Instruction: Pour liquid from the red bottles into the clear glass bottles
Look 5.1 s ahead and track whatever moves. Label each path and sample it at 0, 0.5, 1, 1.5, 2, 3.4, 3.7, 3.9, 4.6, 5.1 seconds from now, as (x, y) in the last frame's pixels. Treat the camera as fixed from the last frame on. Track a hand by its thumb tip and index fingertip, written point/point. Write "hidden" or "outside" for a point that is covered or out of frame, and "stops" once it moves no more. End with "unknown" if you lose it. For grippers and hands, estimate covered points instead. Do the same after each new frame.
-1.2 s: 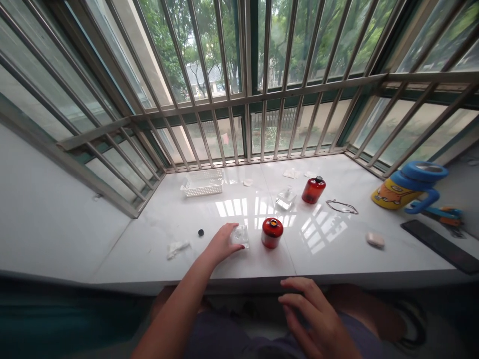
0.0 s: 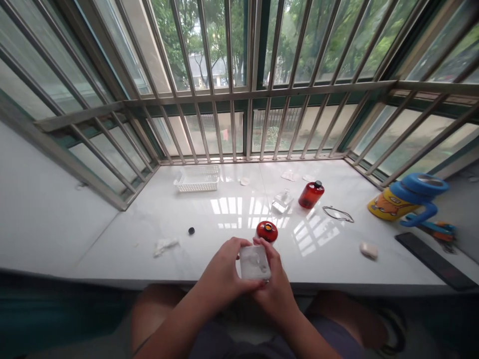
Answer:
clear square glass bottle: (254, 263) (279, 264) (305, 257) (298, 259) (290, 261) (272, 260) stops
red bottle: (266, 233) (266, 233) (268, 234) (249, 243) (243, 243) (246, 263) stops
left hand: (260, 285)/(253, 251) (277, 277)/(268, 238) (275, 246)/(276, 219) (263, 254)/(255, 231) (248, 254)/(237, 233) (257, 288)/(249, 247) (257, 285)/(250, 246) stops
right hand: (249, 281)/(261, 242) (265, 272)/(284, 246) (292, 262)/(311, 243) (285, 265)/(303, 244) (277, 268)/(293, 246) (262, 270)/(271, 243) (264, 270)/(269, 242) (263, 272)/(267, 243) (267, 271)/(264, 240) (270, 269)/(261, 240)

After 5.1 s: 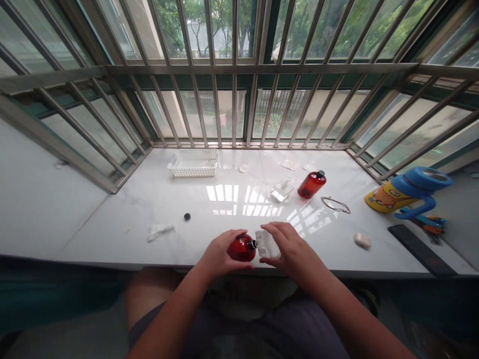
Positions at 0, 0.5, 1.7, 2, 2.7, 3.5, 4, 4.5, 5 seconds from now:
right hand: (267, 256)/(261, 228) (266, 256)/(258, 228) (265, 253)/(256, 226) (265, 252)/(256, 226) (264, 250)/(255, 226) (265, 247)/(255, 225) (264, 245)/(255, 224) (267, 242)/(254, 224) (268, 239)/(254, 225)

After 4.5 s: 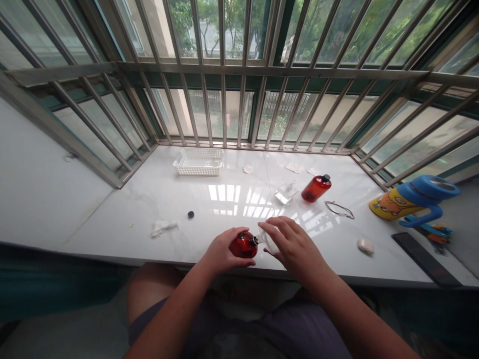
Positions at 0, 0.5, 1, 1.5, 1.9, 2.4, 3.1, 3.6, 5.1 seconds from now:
right hand: (272, 243)/(260, 225) (273, 240)/(260, 225) (275, 239)/(258, 225) (273, 237)/(258, 226) (275, 237)/(257, 226) (273, 236)/(256, 226) (273, 235)/(255, 226) (272, 233)/(254, 226) (269, 234)/(250, 227)

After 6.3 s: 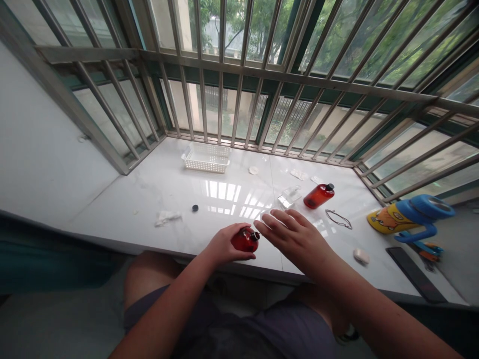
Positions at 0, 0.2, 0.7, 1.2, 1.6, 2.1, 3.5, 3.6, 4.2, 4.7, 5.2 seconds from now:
clear square glass bottle: hidden hidden hidden hidden hidden (264, 240) (283, 234) stops
red bottle: (245, 239) (244, 239) (244, 239) (243, 239) (242, 240) (240, 240) (235, 220) stops
small black cap: (195, 208) (195, 208) (195, 208) (195, 208) (195, 208) (195, 208) (199, 207) (198, 207) (212, 210) (233, 216) (235, 213)
left hand: (254, 261)/(250, 226) (254, 261)/(250, 226) (254, 261)/(250, 226) (253, 261)/(249, 225) (253, 261)/(249, 225) (252, 262)/(247, 226) (198, 210)/(202, 207) (197, 211)/(201, 208) (227, 223)/(222, 214) (233, 226)/(227, 205) (239, 231)/(239, 207)
right hand: (272, 232)/(257, 225) (271, 232)/(256, 224) (271, 232)/(255, 226) (267, 233)/(252, 226) (266, 233)/(250, 227) (267, 232)/(251, 222) (289, 236)/(307, 219) (286, 234)/(298, 219) (224, 232)/(219, 219) (236, 220)/(231, 215) (238, 219)/(232, 215)

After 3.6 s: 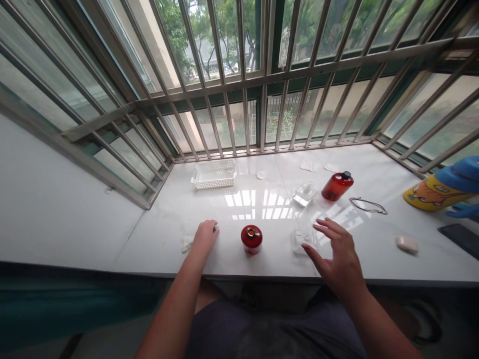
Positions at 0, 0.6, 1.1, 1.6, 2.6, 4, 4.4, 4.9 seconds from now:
red bottle: (251, 239) (251, 239) (251, 239) (250, 235) (251, 238) (250, 237) (250, 236) (287, 211)
small black cap: (216, 226) (228, 231) (245, 238) (249, 231) (250, 233) (251, 233) (251, 232) (306, 203)
left hand: (216, 230)/(219, 226) (243, 244)/(238, 234) (249, 247)/(239, 225) (258, 247)/(253, 221) (258, 247)/(253, 223) (256, 245)/(253, 223) (257, 245)/(250, 221) (206, 238)/(204, 229)
right hand: (305, 243)/(314, 226) (241, 255)/(233, 244) (250, 240)/(244, 237) (253, 236)/(247, 234) (256, 239)/(254, 229) (257, 240)/(251, 227) (256, 239)/(255, 236) (305, 208)/(326, 212)

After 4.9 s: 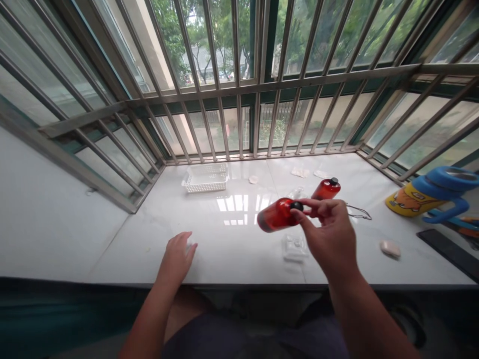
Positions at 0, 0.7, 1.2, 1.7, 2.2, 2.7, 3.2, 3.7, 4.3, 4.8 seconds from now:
red bottle: (278, 215) (307, 216) stops
small black cap: (296, 207) (315, 206) stops
small translucent stopper: hidden hidden (251, 229) (306, 236) (314, 237) (299, 243) (301, 246) (302, 244) (299, 242) (297, 244)
left hand: (195, 244)/(194, 234) (187, 244)/(189, 239) (252, 235)/(251, 226) (304, 239)/(308, 228) (302, 266)/(300, 229) (298, 259)/(291, 230) (298, 259)/(292, 227) (299, 259)/(291, 226) (298, 257)/(291, 226) (295, 258)/(290, 227)
right hand: (295, 212)/(316, 216) (315, 207)/(330, 209) (299, 229)/(300, 222) (304, 241)/(308, 228) (314, 240)/(315, 231) (300, 249)/(306, 234) (302, 255)/(315, 236) (305, 252)/(318, 235) (302, 248)/(316, 230) (299, 246)/(306, 237)

